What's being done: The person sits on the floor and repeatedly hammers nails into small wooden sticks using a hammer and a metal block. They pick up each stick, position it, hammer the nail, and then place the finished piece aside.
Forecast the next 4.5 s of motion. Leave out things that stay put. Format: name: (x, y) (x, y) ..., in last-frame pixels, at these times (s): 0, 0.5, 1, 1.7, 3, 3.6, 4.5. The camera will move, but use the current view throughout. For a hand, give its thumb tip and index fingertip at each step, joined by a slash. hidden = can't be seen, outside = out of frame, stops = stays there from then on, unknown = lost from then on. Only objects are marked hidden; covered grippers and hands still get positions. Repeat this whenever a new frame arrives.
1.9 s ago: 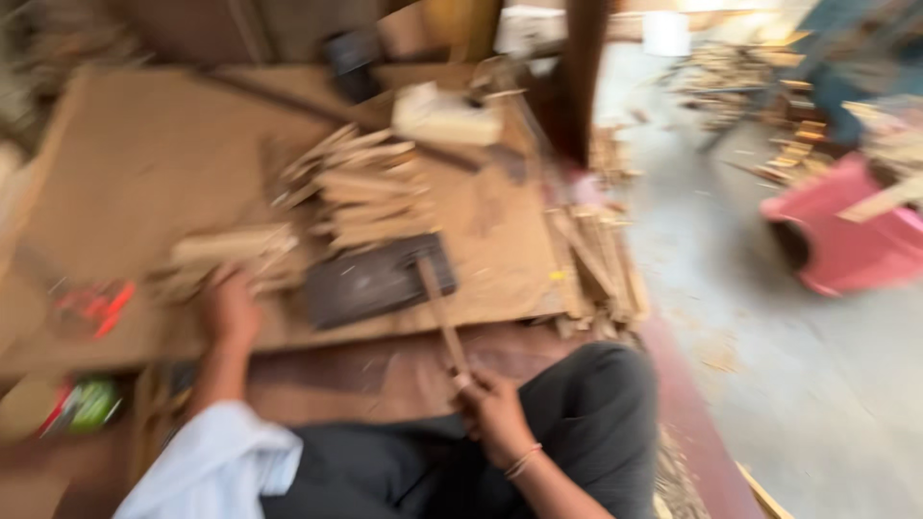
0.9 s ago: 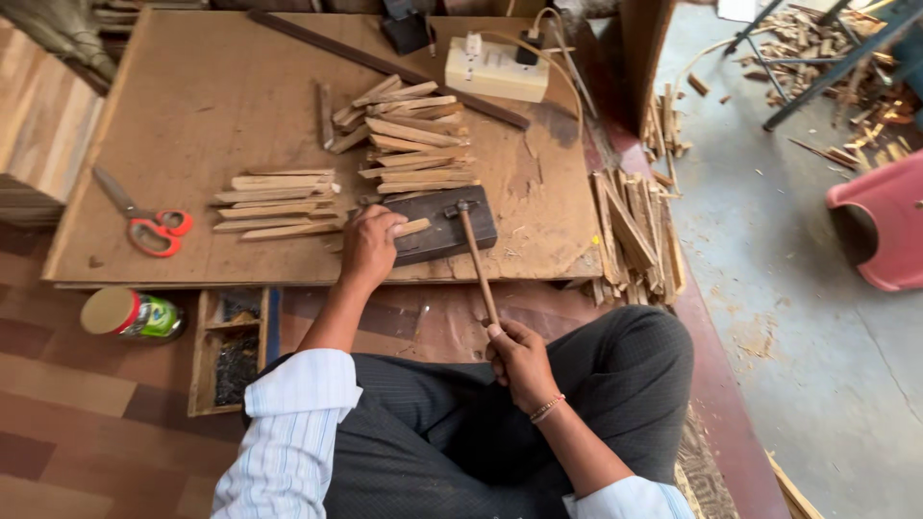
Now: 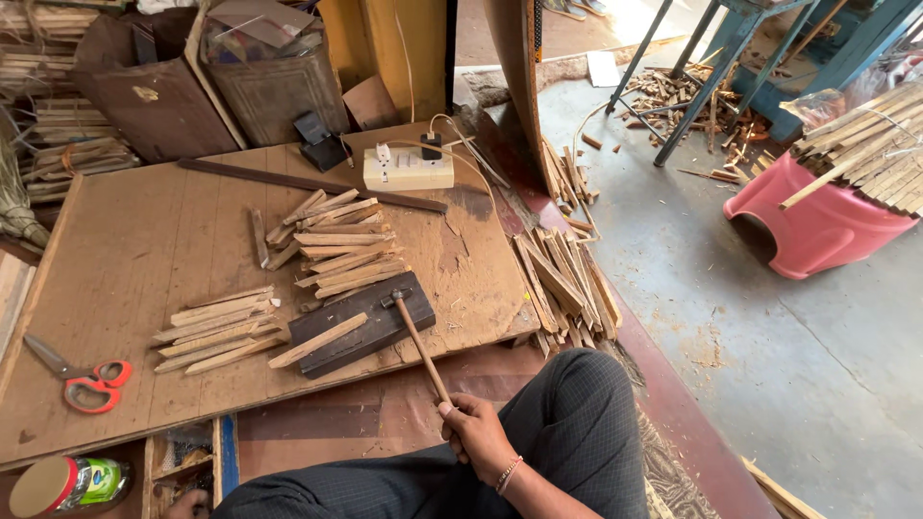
wooden-handled hammer: (424, 356) (428, 353) (425, 351) (428, 333) (397, 326) (405, 324) (399, 315)
small wooden stick: (319, 340) (319, 340) (319, 340) (330, 319) (312, 331) (309, 336) (303, 333)
left hand: (234, 477)/(231, 465) (217, 483)/(201, 476) (220, 412)/(217, 396) (362, 298)/(361, 295) (349, 307)/(353, 305) (350, 310)/(345, 312) (338, 318)/(335, 318)
right hand: (442, 406)/(434, 407) (445, 403)/(436, 405) (442, 403)/(436, 403) (445, 383)/(437, 381) (433, 375)/(436, 356) (444, 379)/(447, 358) (444, 350)/(443, 335)

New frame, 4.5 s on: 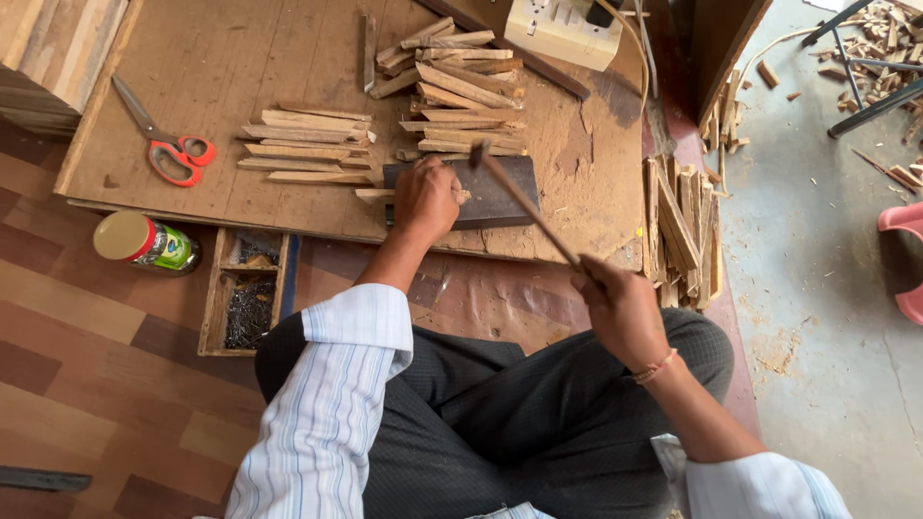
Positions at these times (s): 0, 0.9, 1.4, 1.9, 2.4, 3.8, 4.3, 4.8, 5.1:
wooden-handled hammer: (537, 216) (551, 207) (550, 259) (556, 274) (543, 263) (547, 263) (554, 243) (542, 238) (523, 249)
small wooden stick: (412, 195) (413, 198) (445, 199) (424, 210) (424, 210) (424, 210) (430, 196) (423, 197) (417, 195)
left hand: (456, 192)/(453, 190) (461, 194)/(454, 192) (415, 171)/(406, 163) (352, 213)/(340, 221) (286, 332)/(277, 327) (414, 219)/(422, 216) (473, 189)/(479, 187) (478, 192)/(477, 191) (466, 193)/(467, 190)
right hand: (576, 276)/(578, 258) (581, 286)/(585, 270) (567, 323)/(556, 316) (570, 332)/(556, 328) (558, 327)/(546, 318) (559, 327)/(548, 314) (565, 305)/(555, 295) (560, 310)/(560, 295) (553, 318)/(559, 293)

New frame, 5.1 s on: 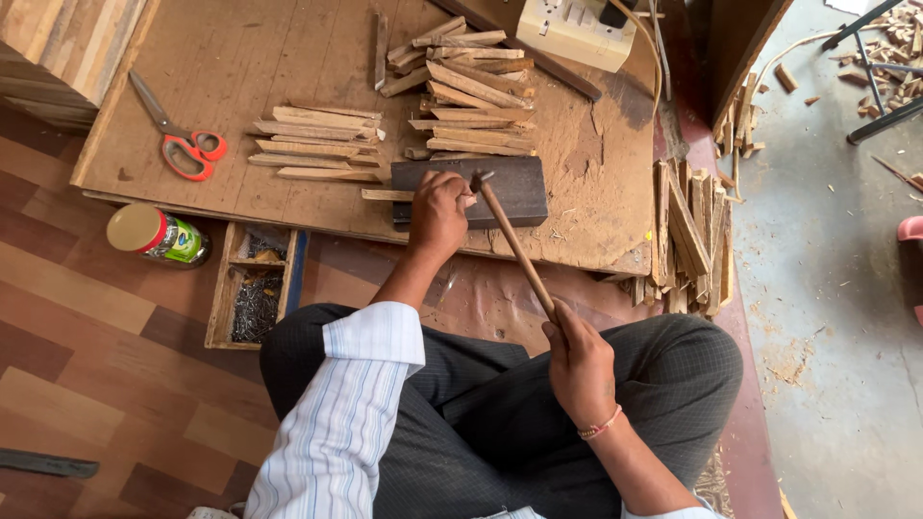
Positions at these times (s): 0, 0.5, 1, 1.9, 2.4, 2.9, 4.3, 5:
wooden-handled hammer: (519, 252) (519, 262) (513, 253) (537, 254) (537, 235) (523, 236) (537, 272) (544, 280)
small wooden stick: (417, 196) (417, 199) (417, 202) (421, 206) (493, 92) (483, 101) stops
left hand: (466, 195)/(466, 192) (462, 198)/(465, 194) (460, 202)/(458, 199) (466, 205)/(468, 198) (463, 80)/(480, 62) (347, 114)/(361, 104) (259, 303)/(262, 304) (429, 202)/(438, 193)
right hand: (548, 324)/(554, 298) (545, 326)/(552, 305) (540, 322)/(546, 298) (550, 329)/(558, 307) (552, 300)/(542, 291) (535, 300)/(526, 291) (546, 335)/(532, 330) (549, 337)/(538, 330)

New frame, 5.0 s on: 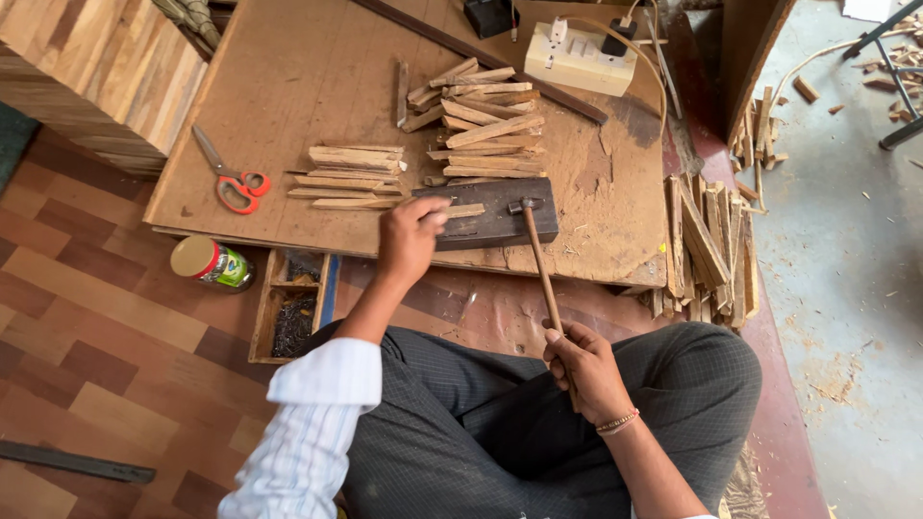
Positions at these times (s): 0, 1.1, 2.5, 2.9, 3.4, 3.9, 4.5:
wooden-handled hammer: (545, 280) (542, 259) (515, 244) (507, 240) (532, 253) (547, 271) (550, 274)
left hand: (438, 213)/(446, 205) (475, 192)/(478, 188) (465, 205)/(464, 203) (463, 207)/(458, 204) (464, 217)/(462, 214) (399, 193)/(395, 195) (320, 249)/(316, 248)
right hand: (551, 331)/(542, 327) (551, 311)/(539, 310) (539, 310)/(545, 289) (532, 304)/(539, 283) (547, 323)/(554, 306) (554, 332)/(547, 322) (556, 331)/(545, 329)

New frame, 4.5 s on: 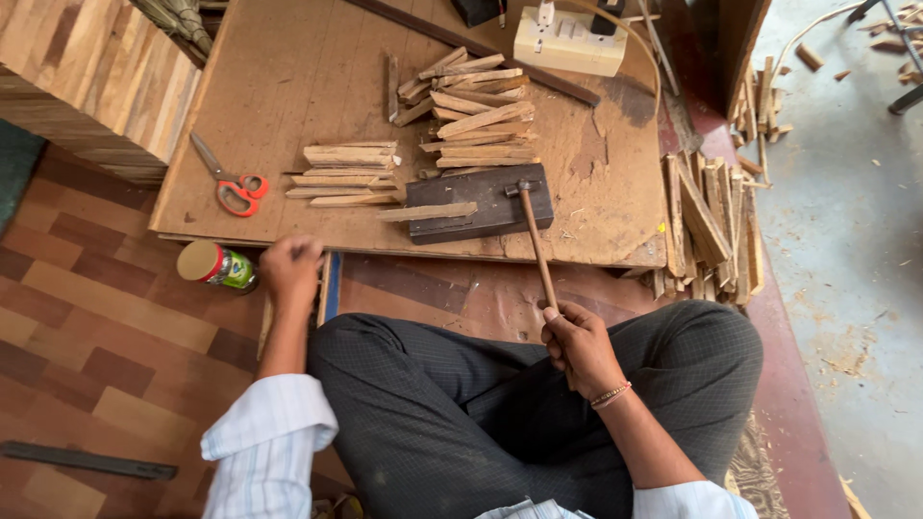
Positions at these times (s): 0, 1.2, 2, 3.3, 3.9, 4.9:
wooden-handled hammer: (541, 257) (531, 257) (535, 242) (502, 245) (497, 242) (520, 236)
small wooden stick: (427, 212) (427, 212) (424, 203) (416, 207) (412, 214) (476, 99)
left hand: (316, 244)/(313, 243) (395, 220)/(402, 214) (462, 193)/(465, 190) (453, 200)/(453, 196) (449, 209)/(444, 203) (491, 105)/(505, 82)
right hand: (548, 312)/(539, 310) (536, 312)/(528, 307) (539, 298)/(531, 294) (532, 303)/(538, 282) (526, 299)/(531, 278) (533, 293)/(527, 286)

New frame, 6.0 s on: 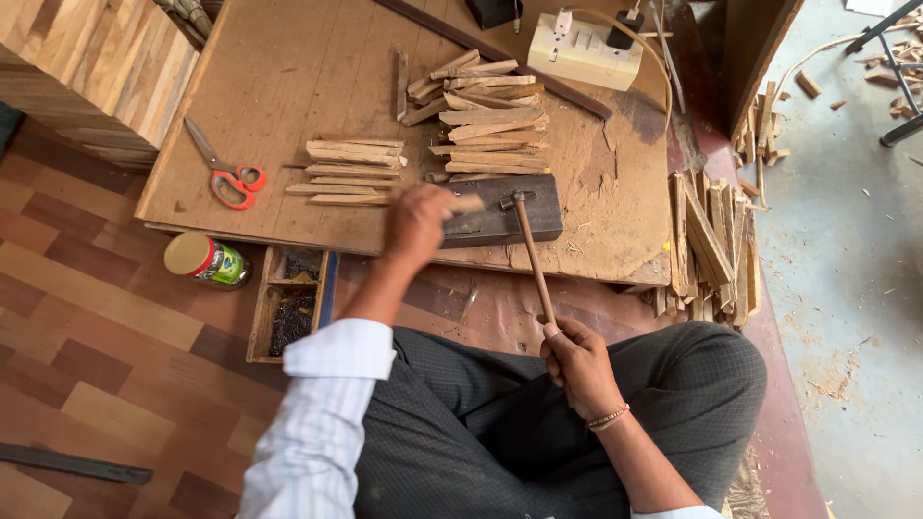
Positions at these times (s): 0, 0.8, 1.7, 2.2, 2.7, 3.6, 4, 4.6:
wooden-handled hammer: (537, 267) (552, 276) (552, 278) (553, 271) (548, 262) (535, 258) (542, 244) (531, 249)
left hand: (437, 201)/(448, 202) (330, 327)/(319, 312) (329, 261)/(329, 252) (489, 198)/(496, 195) (493, 195)/(495, 194) (489, 207)/(484, 204) (484, 212)/(482, 199) (475, 211)/(474, 209)
right hand: (547, 326)/(536, 321) (558, 333)/(547, 331) (557, 343)/(548, 333) (555, 329)/(546, 325) (550, 318)/(541, 318) (556, 323)/(563, 303) (563, 324)/(571, 303) (556, 315)/(564, 295)

